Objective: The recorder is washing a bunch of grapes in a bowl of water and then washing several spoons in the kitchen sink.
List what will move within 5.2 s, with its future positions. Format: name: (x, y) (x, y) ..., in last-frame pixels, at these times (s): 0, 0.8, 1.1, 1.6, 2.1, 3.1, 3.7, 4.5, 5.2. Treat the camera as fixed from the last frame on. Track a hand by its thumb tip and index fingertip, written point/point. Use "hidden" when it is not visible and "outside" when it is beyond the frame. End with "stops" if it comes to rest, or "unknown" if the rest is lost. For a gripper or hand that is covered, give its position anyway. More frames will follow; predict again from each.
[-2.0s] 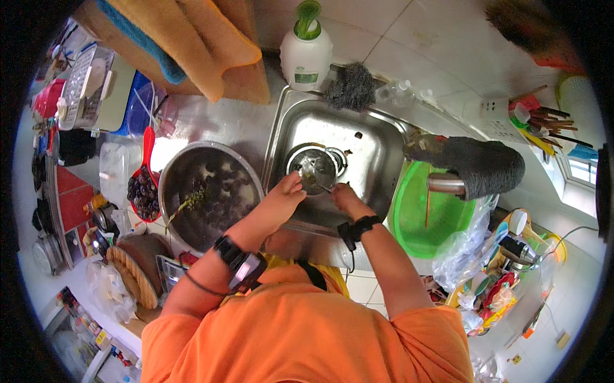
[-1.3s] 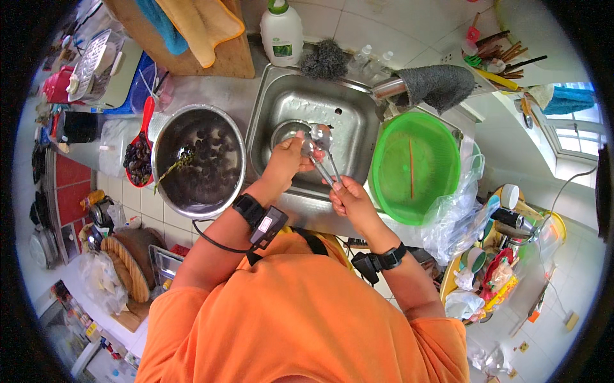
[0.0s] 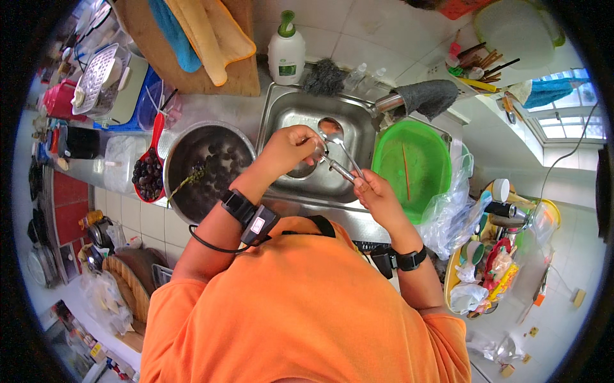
pair of metal spoons: (336, 151) (343, 148) (343, 141) (330, 135) (336, 127) (325, 130) (318, 152) (329, 152) (309, 147)
left hand: (317, 143)/(321, 143) (310, 146)/(321, 146) (323, 141)/(328, 139) (331, 142)/(340, 146) (328, 143)/(339, 133) (330, 145)/(335, 137) (315, 127)/(314, 124) (324, 138)/(322, 134) (306, 124)/(307, 123)
right hand: (355, 181)/(350, 177) (362, 175)/(354, 172) (360, 169)/(353, 166) (342, 162)/(338, 170) (341, 160)/(343, 164) (333, 163)/(337, 164) (332, 178)/(318, 177) (349, 174)/(333, 176) (318, 177)/(322, 172)

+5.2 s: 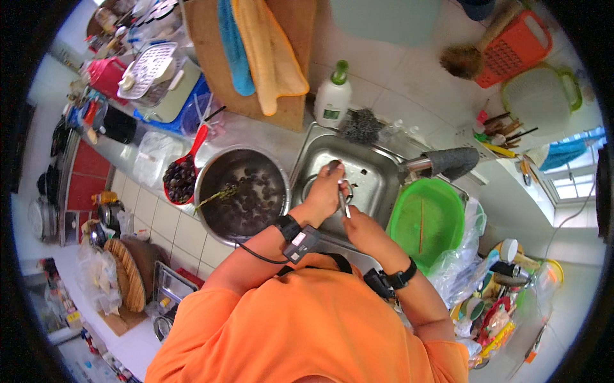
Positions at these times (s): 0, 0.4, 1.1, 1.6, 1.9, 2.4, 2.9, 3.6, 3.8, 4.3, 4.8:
pair of metal spoons: (341, 190) (319, 188) (318, 195) (317, 214) (312, 227) (316, 221) (321, 226) (371, 191) (371, 189) (362, 196) (356, 179)
steel wool scrubber: (362, 126) (362, 126) (357, 144) (337, 209) (338, 212) (350, 212) (350, 205) (395, 181) (393, 179) (391, 184) (383, 190)
left hand: (341, 168)/(342, 167) (315, 166)/(320, 166) (322, 177)/(327, 176) (324, 189)/(331, 207) (322, 189)/(330, 206) (331, 199)/(333, 201) (337, 217)/(341, 202) (381, 173)/(388, 161) (386, 155)/(395, 157) (366, 160)/(378, 166) (359, 164)/(359, 149)
right hand: (343, 219)/(348, 215) (351, 172)/(352, 147) (359, 159)/(361, 141) (342, 218)/(339, 202) (337, 217)/(336, 205) (350, 222)/(352, 208) (349, 216)/(350, 197) (396, 186)/(402, 177) (392, 188)/(399, 179) (395, 181)/(399, 174) (358, 192)/(355, 191)

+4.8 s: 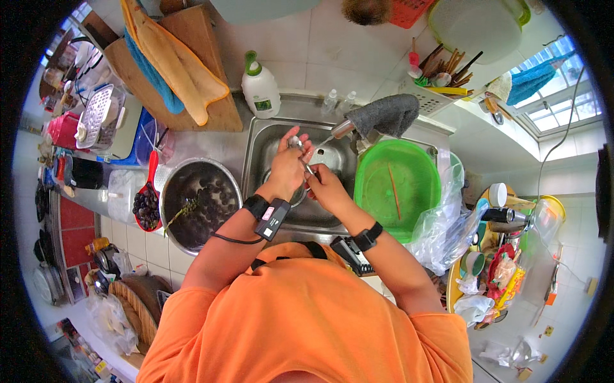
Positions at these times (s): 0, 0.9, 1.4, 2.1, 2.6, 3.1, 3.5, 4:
pair of metal spoons: (303, 161) (326, 160) (329, 161) (329, 162) stops
steel wool scrubber: (337, 165) (314, 186) stops
left hand: (301, 146)/(299, 131) (324, 150)/(319, 152) (320, 146)/(323, 153) (320, 158)/(326, 155) (318, 159)/(322, 154) (314, 158)/(318, 161) (307, 158)/(319, 156) (301, 156)/(311, 152)
right hand: (308, 173)/(307, 173) (327, 162)/(321, 176) (332, 168)/(326, 180) (331, 171)/(326, 181) (328, 173)/(324, 184) (332, 178)/(330, 185) (332, 176)/(327, 186) (330, 173)/(323, 184)

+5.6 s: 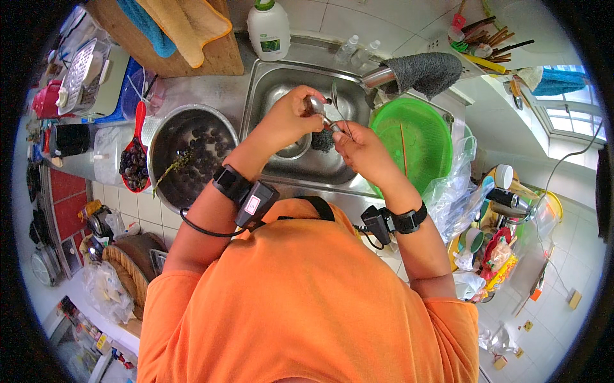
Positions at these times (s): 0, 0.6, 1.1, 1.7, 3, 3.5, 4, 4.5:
pair of metal spoons: (332, 117) (331, 119) (327, 123) (324, 121) (318, 121) (341, 117) (343, 120) (333, 123)
left hand: (324, 125)/(322, 101) (321, 129)/(322, 124) (322, 134)/(319, 127) (315, 113)/(319, 96) (321, 87)/(322, 83) (324, 79)/(334, 76) (326, 77)/(341, 76) (318, 80)/(341, 82)
right hand: (334, 136)/(332, 138) (335, 140)/(334, 143) (333, 143)/(332, 147) (331, 142)/(326, 149) (345, 116)/(349, 113) (365, 106)/(366, 99) (373, 105)/(371, 99) (372, 102)/(369, 100)

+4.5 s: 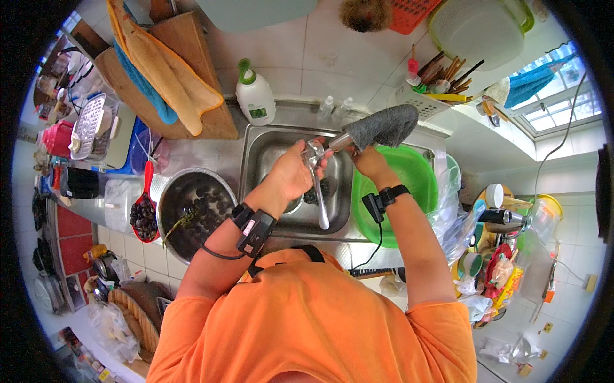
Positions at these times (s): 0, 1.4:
pair of metal spoons: (317, 180) (310, 147)
left hand: (300, 142)/(320, 142) (312, 135)/(324, 138)
right hand: (353, 154)/(352, 153) (320, 160)/(314, 172)

